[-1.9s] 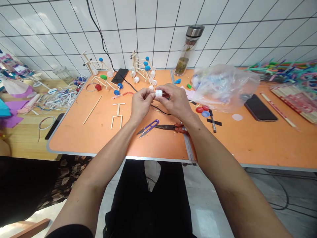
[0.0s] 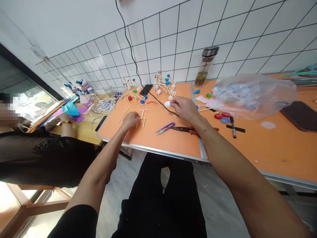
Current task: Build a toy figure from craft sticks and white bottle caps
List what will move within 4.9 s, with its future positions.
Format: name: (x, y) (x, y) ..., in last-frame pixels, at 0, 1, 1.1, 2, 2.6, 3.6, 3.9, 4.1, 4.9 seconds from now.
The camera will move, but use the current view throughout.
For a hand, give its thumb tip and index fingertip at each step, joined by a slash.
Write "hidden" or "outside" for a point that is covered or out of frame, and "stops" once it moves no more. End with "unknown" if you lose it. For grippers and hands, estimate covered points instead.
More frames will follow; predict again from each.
white bottle cap wheel: (167, 104) (168, 99) (169, 99) (163, 110) (162, 113) (166, 109) (168, 107) (168, 107) (167, 122)
forked wooden stick frame: (142, 118) (150, 103) (153, 100) (159, 98) (157, 102) (154, 102) (158, 106) (159, 105) (161, 110)
left hand: (139, 119)/(139, 118) (152, 105)/(149, 104) (154, 103)/(152, 101) (160, 99)/(159, 98) (162, 101)/(161, 101) (158, 102)/(156, 98) (160, 107)/(162, 99) (163, 106)/(163, 107) (168, 105)/(166, 109)
right hand: (172, 104)/(171, 106) (171, 102)/(172, 102) (171, 102)/(172, 103) (166, 109)/(166, 110) (165, 112)/(164, 113) (169, 108)/(169, 109) (171, 106)/(171, 108) (171, 107)/(171, 108) (167, 106)/(166, 105)

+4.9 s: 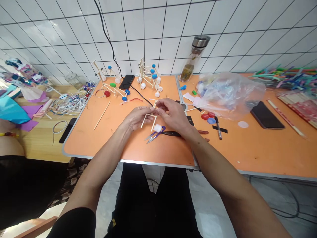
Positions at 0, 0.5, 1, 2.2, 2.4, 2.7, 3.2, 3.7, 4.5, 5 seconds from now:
forked wooden stick frame: (151, 114) (151, 109) (148, 106) (153, 108) stops
left hand: (157, 108)/(155, 111) (152, 106)/(153, 107) (152, 104)/(151, 102) (153, 112)/(151, 105) (153, 110)/(149, 101) (153, 106)/(151, 105) (159, 110)/(152, 111) stops
right hand: (156, 109)/(155, 107) (163, 102)/(163, 102) (163, 104)/(160, 106) (154, 110)/(156, 107) (155, 110)/(156, 107) (156, 108)/(157, 106) (154, 110)/(155, 108) (153, 108)/(154, 111) stops

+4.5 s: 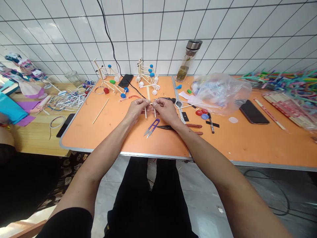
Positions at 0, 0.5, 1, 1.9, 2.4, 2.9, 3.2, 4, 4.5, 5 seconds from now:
forked wooden stick frame: (150, 103) (150, 103) (149, 103) (150, 102) (150, 102) (151, 103) (149, 102) (146, 99) (142, 98) (144, 100)
left hand: (153, 100)/(149, 104) (157, 103)/(150, 106) (156, 101)/(149, 105) (157, 100)/(149, 106) (157, 101)/(150, 106) (154, 99)/(149, 106) (156, 100)/(149, 105) (151, 96)/(148, 103) (144, 92)/(145, 98) (146, 94)/(146, 99)
right hand: (150, 103)/(152, 106) (152, 104)/(152, 106) (152, 102)/(153, 105) (151, 103)/(153, 106) (152, 103)/(153, 106) (153, 102)/(154, 105) (150, 102)/(153, 106) (150, 105)/(151, 108) (181, 81)/(173, 91) (238, 116)/(236, 114)

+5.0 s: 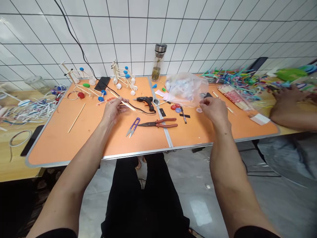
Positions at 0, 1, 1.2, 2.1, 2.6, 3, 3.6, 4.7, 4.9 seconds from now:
forked wooden stick frame: (122, 102) (123, 103) (122, 103) (127, 104) (128, 105) (128, 105) (128, 105) (106, 115) (106, 115)
left hand: (123, 97)/(124, 101) (124, 99)/(126, 102) (124, 99)/(126, 102) (128, 100)/(127, 105) (131, 101)/(128, 107) (130, 102)/(129, 107) (130, 103)/(128, 107) (107, 115)/(106, 114) (105, 116)/(106, 114)

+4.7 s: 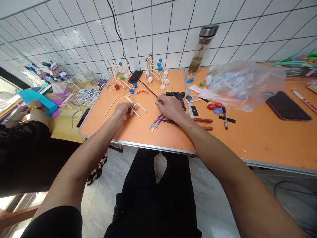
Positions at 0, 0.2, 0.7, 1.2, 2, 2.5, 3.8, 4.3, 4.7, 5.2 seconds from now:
white bottle cap wheel: hidden hidden hidden hidden hidden (178, 70) (172, 76) (160, 89) stops
left hand: (135, 105)/(134, 105) (133, 106)/(134, 105) (133, 109)/(134, 106) (134, 110)/(134, 110) (135, 111)/(139, 110) (136, 110)/(139, 109) (146, 102)/(153, 101) (159, 86)/(158, 87) (161, 90)/(157, 89) (159, 88)/(157, 91)
right hand: (158, 103)/(157, 104) (157, 102)/(157, 104) (157, 103)/(155, 104) (157, 103)/(155, 104) (158, 103)/(157, 105) (157, 103)/(156, 105) (173, 79)/(172, 76) (162, 93)/(158, 89) (164, 95)/(162, 92) (166, 93)/(165, 95)

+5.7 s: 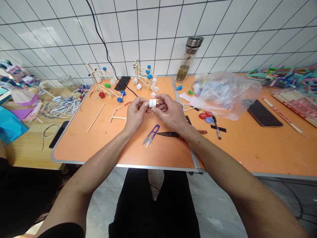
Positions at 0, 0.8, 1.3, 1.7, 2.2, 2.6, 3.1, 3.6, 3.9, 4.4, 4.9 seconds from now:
left hand: (152, 101)/(148, 104) (155, 103)/(151, 106) (151, 99)/(150, 102) (152, 104)/(153, 105) (152, 105)/(153, 105) (153, 102)/(151, 101) (154, 104)/(152, 100) (156, 105)/(154, 101) (152, 101)/(150, 99) (149, 103)/(151, 103) (151, 105)/(152, 104)

